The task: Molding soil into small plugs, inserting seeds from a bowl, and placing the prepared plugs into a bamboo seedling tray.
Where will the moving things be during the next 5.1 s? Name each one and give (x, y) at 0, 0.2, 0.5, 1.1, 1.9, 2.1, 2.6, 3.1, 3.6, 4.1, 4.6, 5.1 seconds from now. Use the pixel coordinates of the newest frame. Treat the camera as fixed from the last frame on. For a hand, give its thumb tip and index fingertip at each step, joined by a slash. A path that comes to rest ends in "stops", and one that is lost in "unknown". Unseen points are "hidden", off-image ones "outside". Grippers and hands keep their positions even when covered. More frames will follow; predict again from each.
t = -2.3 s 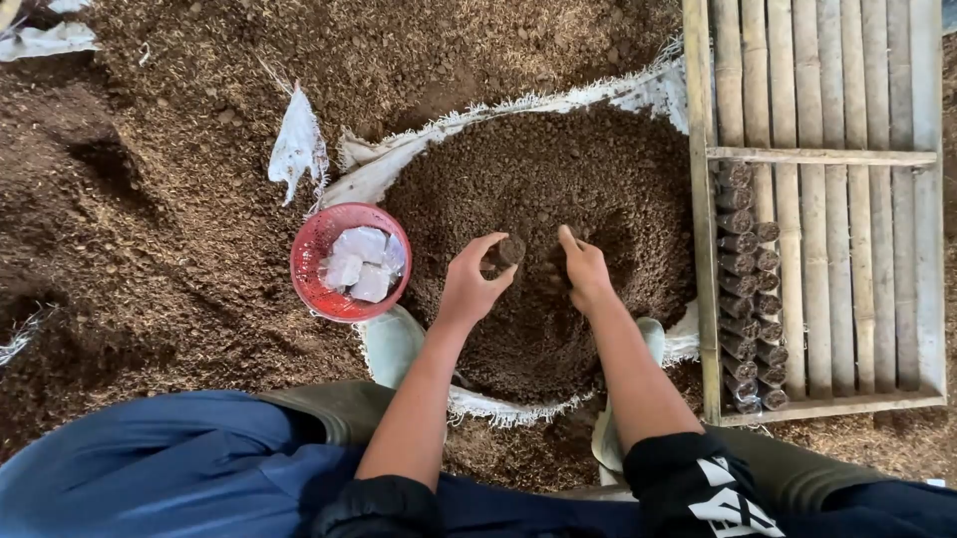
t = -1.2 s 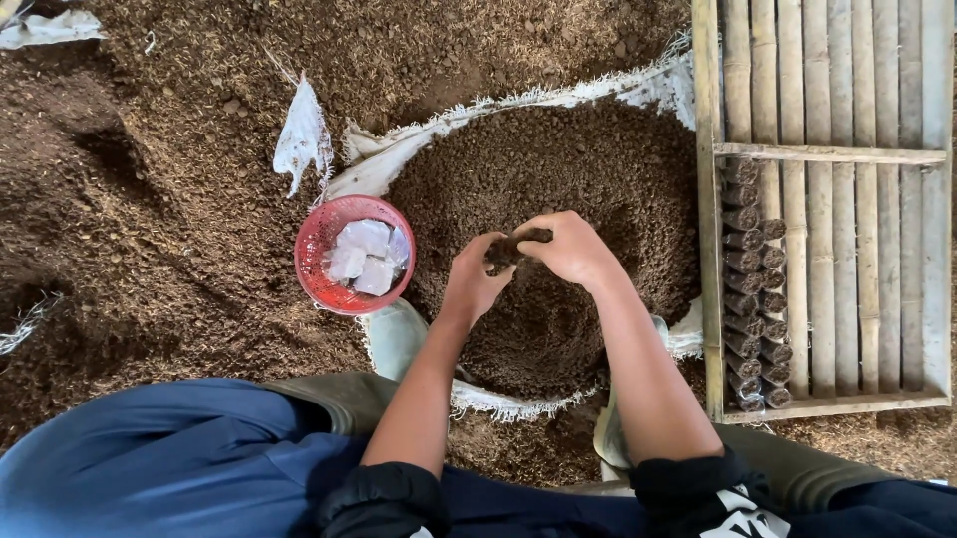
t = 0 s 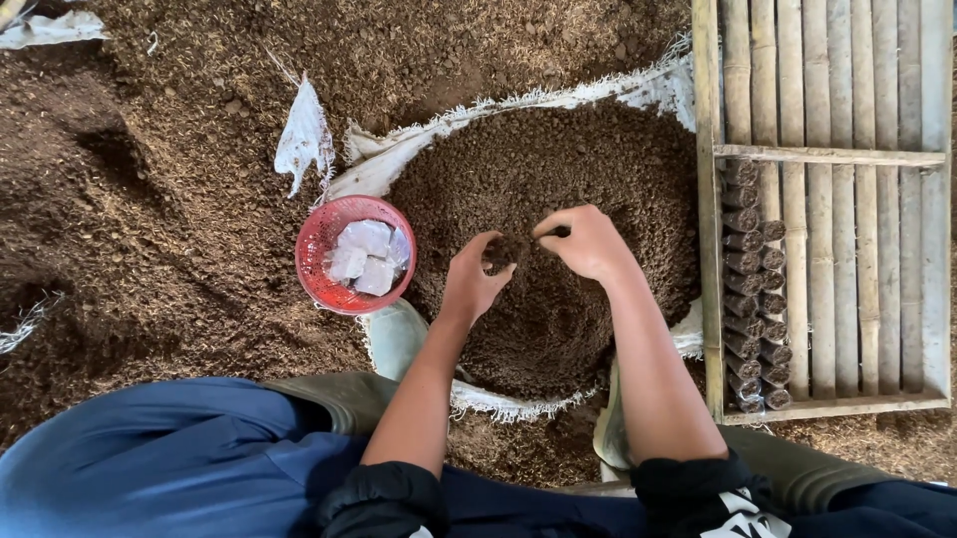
small soil-filled plastic seedling bag: (502, 251) (503, 250) (500, 252) (497, 245) (499, 245) (501, 246) (502, 245) (499, 241) (500, 236) (505, 236) (514, 224) (516, 226)
left hand: (510, 264)/(499, 236) (515, 264)/(506, 235) (517, 255)/(511, 233) (512, 258)/(504, 231) (520, 247)/(514, 221) (520, 248)/(516, 219) (521, 246)/(515, 218) (512, 240)/(513, 211) (513, 241)/(507, 213) (510, 242)/(512, 214) (503, 229)/(503, 224) (504, 231)/(504, 232)
right hand: (544, 245)/(535, 238) (510, 230)/(519, 228) (498, 244)/(504, 234) (502, 231)/(506, 228) (505, 232)/(506, 227) (507, 232)/(509, 228) (501, 237)/(507, 226) (504, 235)/(507, 224) (500, 229)/(504, 217) (509, 228)/(512, 218) (523, 225)/(528, 213) (517, 232)/(525, 214)

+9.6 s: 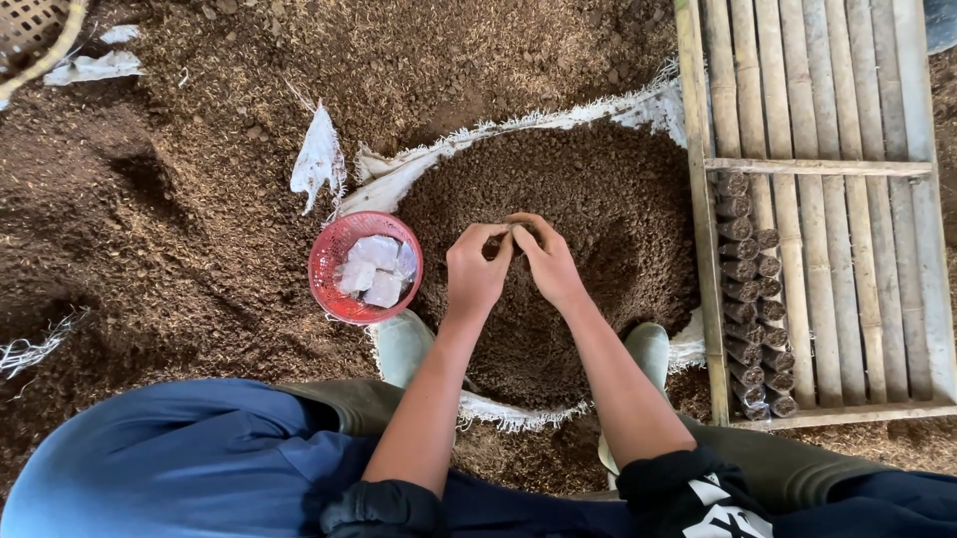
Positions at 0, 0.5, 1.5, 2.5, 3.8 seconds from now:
small soil-filled plastic seedling bag: (514, 233) (515, 238) (517, 233) (625, 213) (750, 211)
left hand: (506, 233)/(508, 230) (501, 232)/(505, 227) (490, 227)/(503, 220) (543, 247)/(540, 222) (509, 266)/(512, 254)
right hand: (522, 230)/(510, 220) (525, 225)/(508, 218) (507, 249)/(511, 212) (605, 228)/(633, 203) (739, 224)/(763, 206)

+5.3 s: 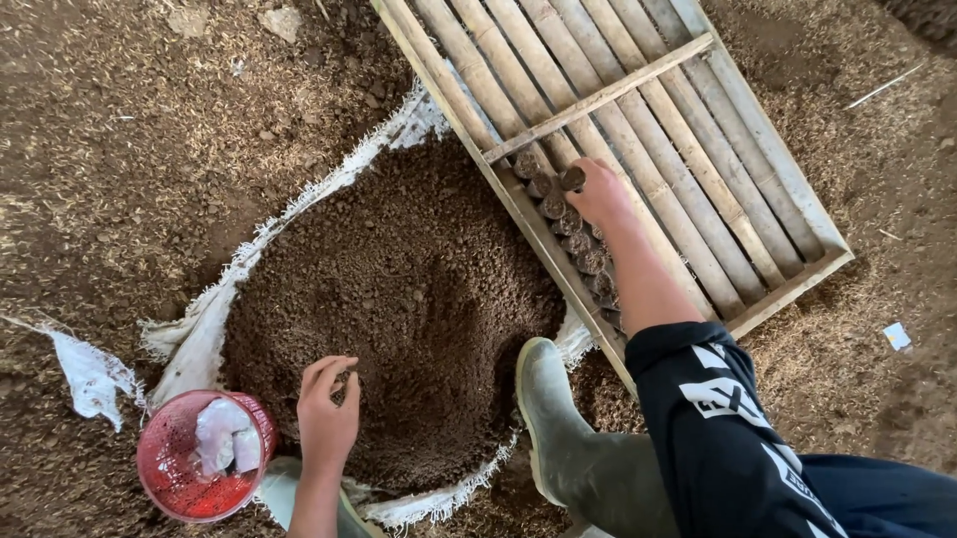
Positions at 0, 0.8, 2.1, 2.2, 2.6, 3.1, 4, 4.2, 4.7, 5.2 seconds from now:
small soil-filled plastic seedling bag: (571, 179) (570, 180) (617, 191) stops
small clear plastic bag: hidden hidden hidden hidden hidden hidden (237, 426) (266, 437) (292, 428) (347, 370)
left hand: (357, 378)/(358, 363) (357, 376)/(357, 361) (315, 393)/(317, 373) (274, 414)/(275, 391) (284, 442)/(265, 423) (294, 420)/(278, 406) (241, 428)/(219, 425) (260, 415)/(243, 412) (247, 420)/(244, 417) (334, 372)/(334, 364)
right hand: (575, 197)/(572, 170) (578, 196)/(566, 166) (407, 342)/(398, 334) (402, 350)/(391, 340) (382, 365)/(376, 360) (369, 357)/(367, 351) (343, 392)/(341, 381) (294, 435)/(307, 409) (299, 420)/(308, 394) (345, 389)/(356, 369)

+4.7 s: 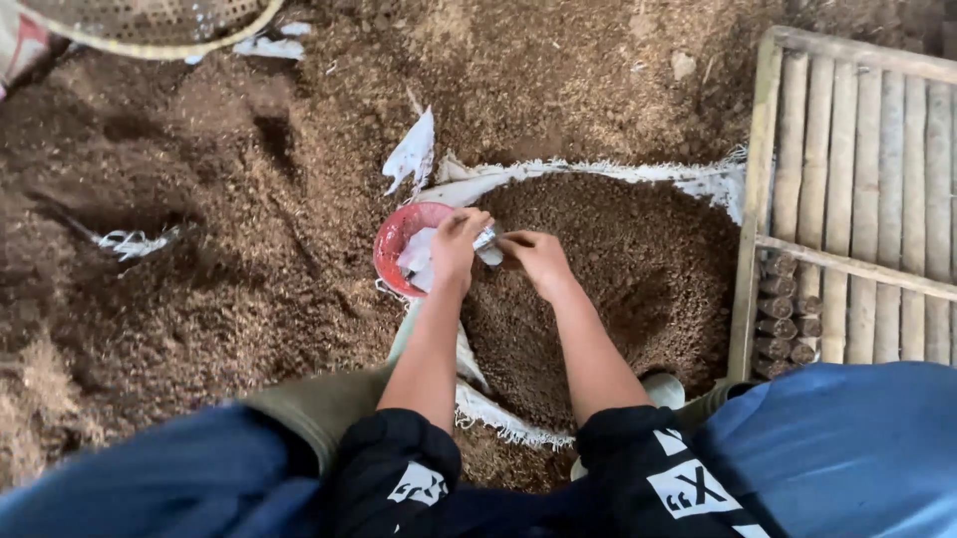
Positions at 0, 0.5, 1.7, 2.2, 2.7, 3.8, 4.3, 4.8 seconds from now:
small clear plastic bag: (487, 245) (538, 243) (542, 249) (565, 247) (563, 236) (557, 225) (562, 233) (561, 232)
left hand: (482, 214)/(477, 214) (531, 238)/(525, 240) (537, 251)/(543, 252) (551, 242)/(554, 243) (550, 229)/(544, 220) (552, 224)/(554, 225) (550, 229)/(550, 226) (549, 230)/(547, 230)
right hand: (496, 243)/(503, 240) (537, 246)/(542, 247) (540, 241)/(547, 241) (571, 244)/(572, 242) (574, 243)/(579, 243) (566, 231)/(566, 231) (569, 232)/(573, 230) (570, 238)/(574, 232)

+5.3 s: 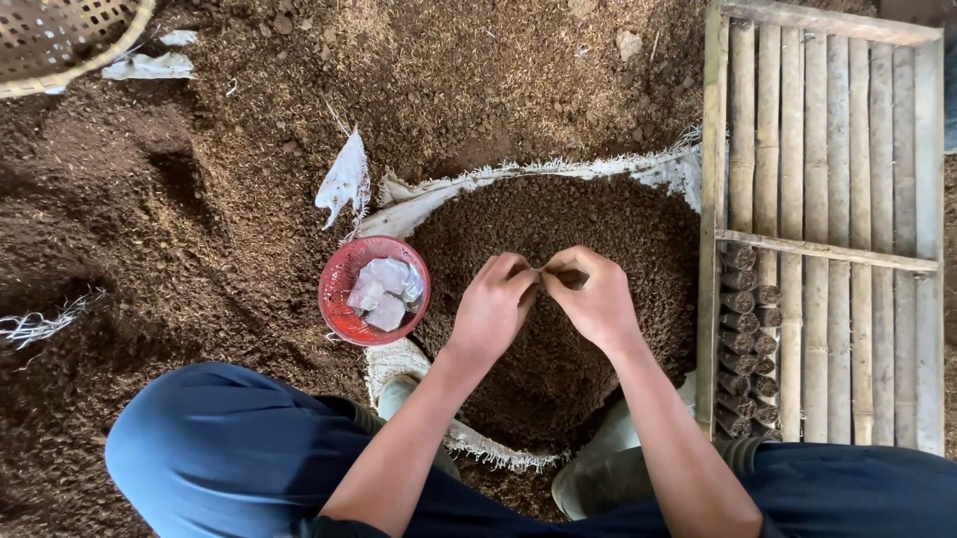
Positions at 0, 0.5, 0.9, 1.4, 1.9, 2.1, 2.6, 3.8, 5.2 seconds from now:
small clear plastic bag: (538, 275) (537, 262) (537, 273) (530, 267) (524, 278) (519, 280) (521, 279) (514, 288) (529, 300)
left hand: (532, 282)/(528, 288) (530, 268)/(530, 269) (527, 281)/(528, 275) (529, 272)/(526, 270) (519, 277)/(519, 278) (521, 281)/(519, 286) (518, 282)/(517, 295) (506, 288)/(505, 303) (510, 297)/(511, 314)
right hand: (542, 278)/(547, 268) (549, 274)/(549, 253) (548, 276)/(545, 259) (523, 278)/(530, 275) (527, 283)/(526, 282) (528, 286)/(523, 285) (528, 290)/(521, 289) (544, 310)/(554, 288) (576, 252)/(559, 272)

